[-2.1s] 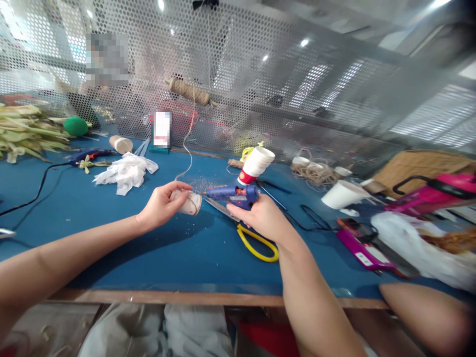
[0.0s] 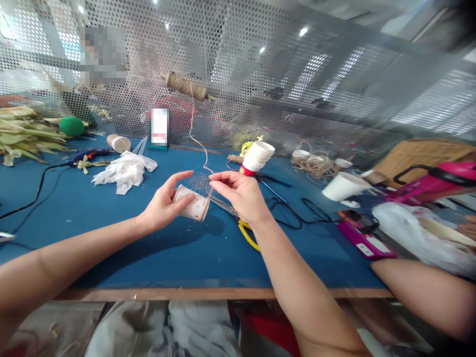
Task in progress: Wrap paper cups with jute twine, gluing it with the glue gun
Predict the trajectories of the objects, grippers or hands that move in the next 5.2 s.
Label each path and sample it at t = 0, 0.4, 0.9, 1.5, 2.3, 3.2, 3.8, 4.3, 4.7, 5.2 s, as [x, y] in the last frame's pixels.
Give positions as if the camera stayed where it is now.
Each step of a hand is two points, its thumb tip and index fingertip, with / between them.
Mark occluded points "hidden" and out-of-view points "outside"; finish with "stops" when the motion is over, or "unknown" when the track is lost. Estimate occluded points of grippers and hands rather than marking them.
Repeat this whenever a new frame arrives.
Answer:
white paper cup with twine wrapping: [193, 204] [192, 203] [192, 202] [191, 199] [186, 194] [194, 194] [192, 196] [193, 200] stops
jute twine strand: [205, 152] [205, 152] [203, 152] [201, 152] [192, 151] [195, 148] [191, 149] stops
left hand: [195, 196]/[192, 174] [195, 197]/[194, 175] [193, 196]/[193, 175] [191, 189]/[189, 171] [188, 186]/[186, 173] [192, 197]/[194, 181] [195, 198]/[197, 175] [197, 203]/[202, 186] [196, 201]/[197, 189] [193, 194]/[195, 191]
right hand: [211, 183]/[209, 179] [209, 185]/[207, 181] [206, 188]/[205, 185] [204, 189]/[200, 186] [201, 200]/[201, 203] [218, 175]/[220, 190] [205, 193]/[208, 201] [203, 191]/[194, 192] [200, 194]/[190, 194] [236, 188]/[241, 191]

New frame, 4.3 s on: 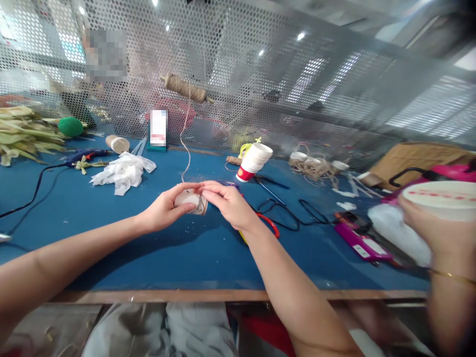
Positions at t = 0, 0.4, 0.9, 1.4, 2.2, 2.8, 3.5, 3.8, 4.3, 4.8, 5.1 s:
blue hot glue gun: [234, 186] [234, 186] [233, 189] [236, 181] [232, 194] [231, 197] [233, 198] [233, 196] [233, 195] [233, 198] [232, 199]
left hand: [196, 204]/[200, 187] [194, 202]/[195, 191] [192, 195]/[193, 192] [193, 194]/[190, 195] [186, 189]/[184, 191] [186, 188]/[184, 191] [187, 191]/[185, 193] [189, 196]/[188, 195] [188, 195]/[187, 194] stops
right hand: [202, 192]/[192, 193] [198, 195]/[188, 195] [235, 190]/[240, 192] [235, 185]/[235, 186] [223, 206]/[223, 206] [223, 209]/[220, 206] [225, 209]/[225, 211] [225, 206]/[221, 201] [226, 206]/[222, 202] [226, 208]/[223, 207] [226, 211]/[229, 215]

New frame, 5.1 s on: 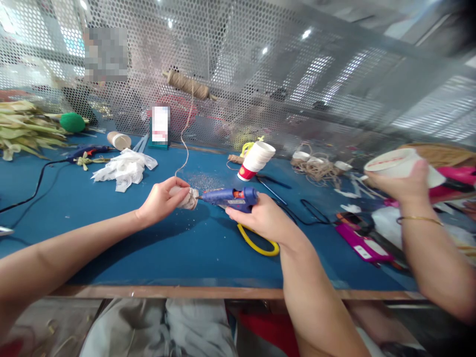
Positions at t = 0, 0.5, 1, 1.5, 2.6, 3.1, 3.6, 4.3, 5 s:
right hand: [227, 209]/[230, 213] [227, 208]/[229, 211] [228, 205]/[225, 203] [228, 204]/[224, 201] [228, 211]/[238, 217] [229, 207]/[230, 210] [228, 204]/[224, 202] [227, 210]/[233, 215] [229, 205]/[227, 205]

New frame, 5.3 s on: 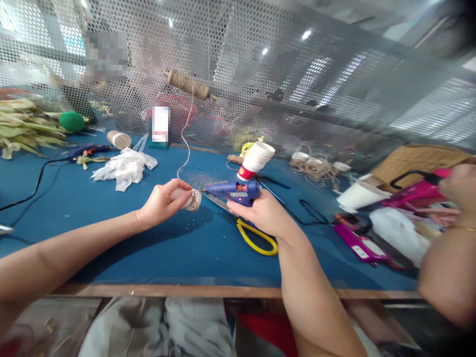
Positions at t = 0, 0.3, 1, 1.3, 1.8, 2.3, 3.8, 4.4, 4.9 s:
white paper cup with twine wrapping: [189, 199] [188, 197] [191, 202] [194, 209] [192, 205] [192, 208] [190, 201] [189, 198] [189, 195]
blue hot glue gun: [238, 190] [247, 175] [225, 183] [222, 186] stops
jute twine strand: [187, 149] [186, 148] [188, 147] [195, 147] [209, 150] [206, 151] [201, 146] [202, 146] [198, 144]
left hand: [190, 193]/[189, 191] [189, 191]/[188, 190] [193, 196]/[192, 194] [196, 214]/[200, 209] [195, 197]/[195, 187] [196, 201]/[197, 190] [193, 192]/[193, 185] [192, 189]/[193, 183] [192, 186]/[192, 181]
right hand: [227, 203]/[229, 207] [236, 181]/[241, 184] [220, 174]/[221, 184] [186, 186]/[180, 193] [216, 170]/[215, 178] [211, 172]/[210, 178] [197, 185]/[200, 193] [208, 178]/[208, 182] [206, 192]/[205, 198]

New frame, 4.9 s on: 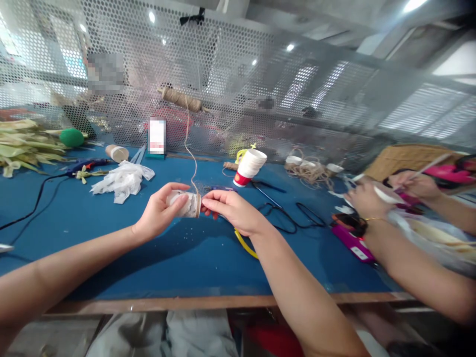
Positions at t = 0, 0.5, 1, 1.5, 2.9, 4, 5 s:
white paper cup with twine wrapping: [185, 204] [190, 203] [189, 207] [193, 215] [188, 205] [185, 201] [184, 202]
blue hot glue gun: [225, 189] [225, 189] [225, 189] [225, 189] [241, 184] [234, 201] [233, 200]
jute twine strand: [191, 156] [193, 154] [192, 155] [189, 158] [182, 155] stops
left hand: [187, 196]/[188, 191] [191, 193]/[191, 182] [192, 203]/[196, 190] [195, 211]/[199, 201] [186, 201]/[190, 197] [183, 196]/[186, 194] [184, 197]/[186, 195]
right hand: [201, 201]/[200, 207] [205, 200]/[206, 204] [207, 191]/[204, 191] [208, 190]/[192, 193] [231, 196]/[231, 193] [225, 210]/[222, 209] [225, 210]/[222, 210]

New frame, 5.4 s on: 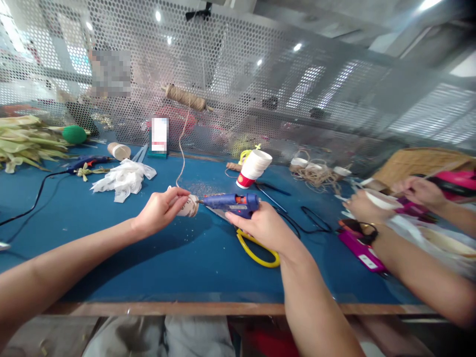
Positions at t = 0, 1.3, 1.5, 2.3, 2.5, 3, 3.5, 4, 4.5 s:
left hand: [186, 199]/[188, 197] [186, 201]/[189, 198] [185, 200]/[189, 196] [187, 206]/[191, 200] [188, 207]/[192, 201] [188, 208]/[192, 202] [187, 207]/[191, 201] stops
right hand: [228, 213]/[223, 211] [227, 215]/[225, 213] [229, 214]/[227, 214] [229, 210]/[227, 212] [229, 211]/[227, 210] [228, 211]/[225, 210] [230, 214]/[228, 216] [229, 211]/[226, 212] [230, 216]/[235, 223]

